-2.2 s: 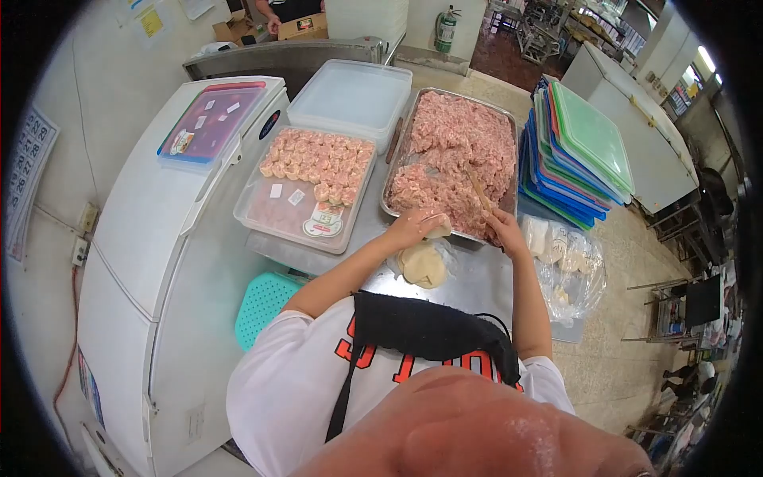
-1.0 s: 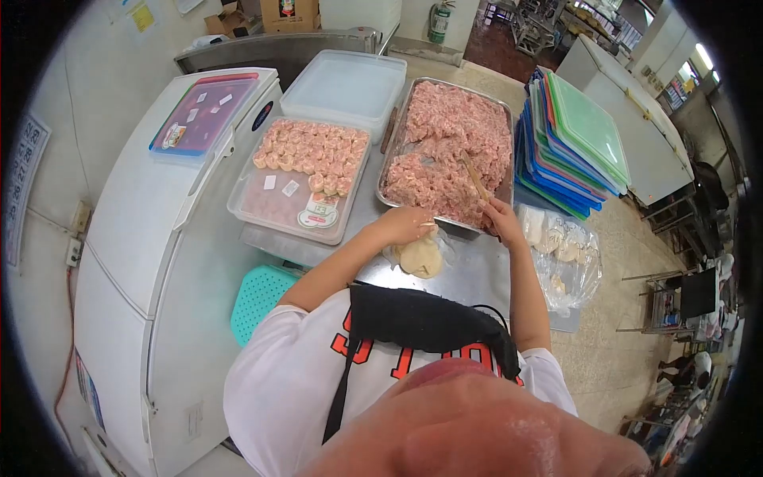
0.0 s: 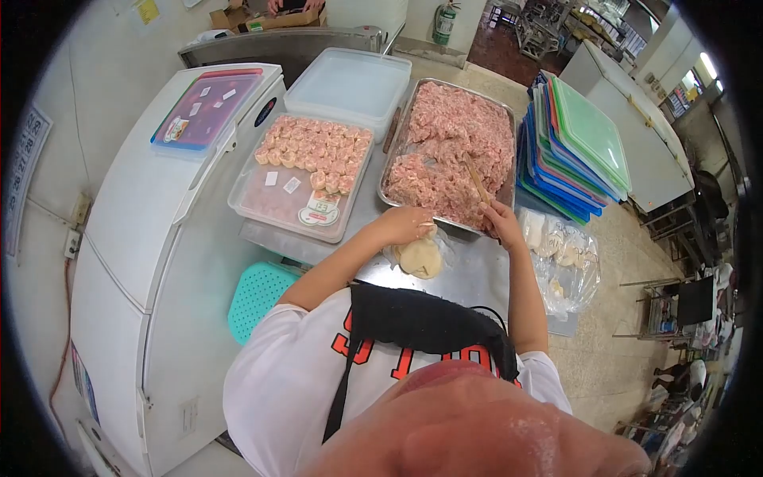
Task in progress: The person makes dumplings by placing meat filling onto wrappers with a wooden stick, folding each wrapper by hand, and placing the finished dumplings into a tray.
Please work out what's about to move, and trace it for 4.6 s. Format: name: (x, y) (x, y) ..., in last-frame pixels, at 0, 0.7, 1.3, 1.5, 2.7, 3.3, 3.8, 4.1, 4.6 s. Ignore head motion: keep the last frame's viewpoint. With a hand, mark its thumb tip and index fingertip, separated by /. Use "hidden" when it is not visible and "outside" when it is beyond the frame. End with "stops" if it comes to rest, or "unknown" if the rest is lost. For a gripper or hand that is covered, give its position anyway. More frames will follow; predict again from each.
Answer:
wooden stick: (478, 184) (478, 183) (478, 185) (478, 184) (481, 181) (493, 175) stops
dumpling wrapper: (428, 228) (427, 228) (428, 228) (429, 228) (427, 230) (435, 191) (430, 186) (428, 182) (419, 172)
left hand: (430, 228)/(431, 216) (430, 227)/(430, 213) (429, 226)/(426, 220) (429, 227)/(426, 220) (425, 230)/(423, 223) (441, 187)/(442, 183) (431, 175)/(431, 170) (424, 170)/(422, 161) (414, 162)/(413, 155)

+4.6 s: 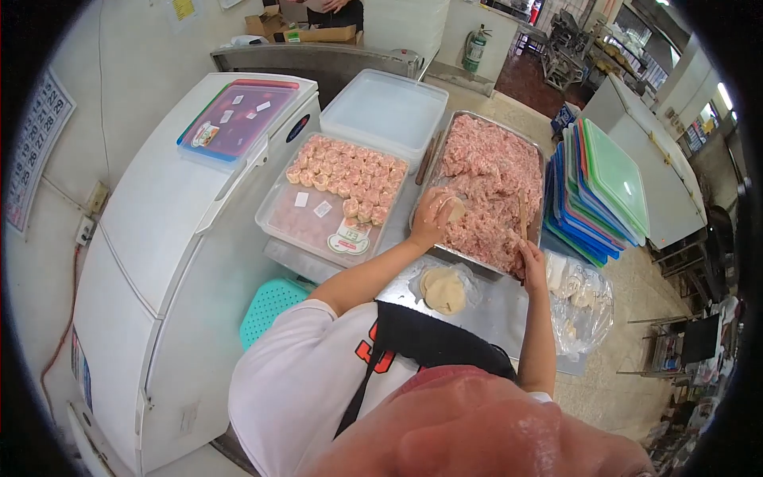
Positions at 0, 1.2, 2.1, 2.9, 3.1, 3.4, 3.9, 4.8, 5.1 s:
left hand: (451, 202)/(450, 193) (458, 205)/(455, 200) (462, 212)/(458, 203) (462, 214)/(459, 206) (465, 216)/(463, 208) (463, 216)/(462, 208) (462, 214)/(461, 208) (461, 211)/(460, 200) (463, 211)/(460, 200)

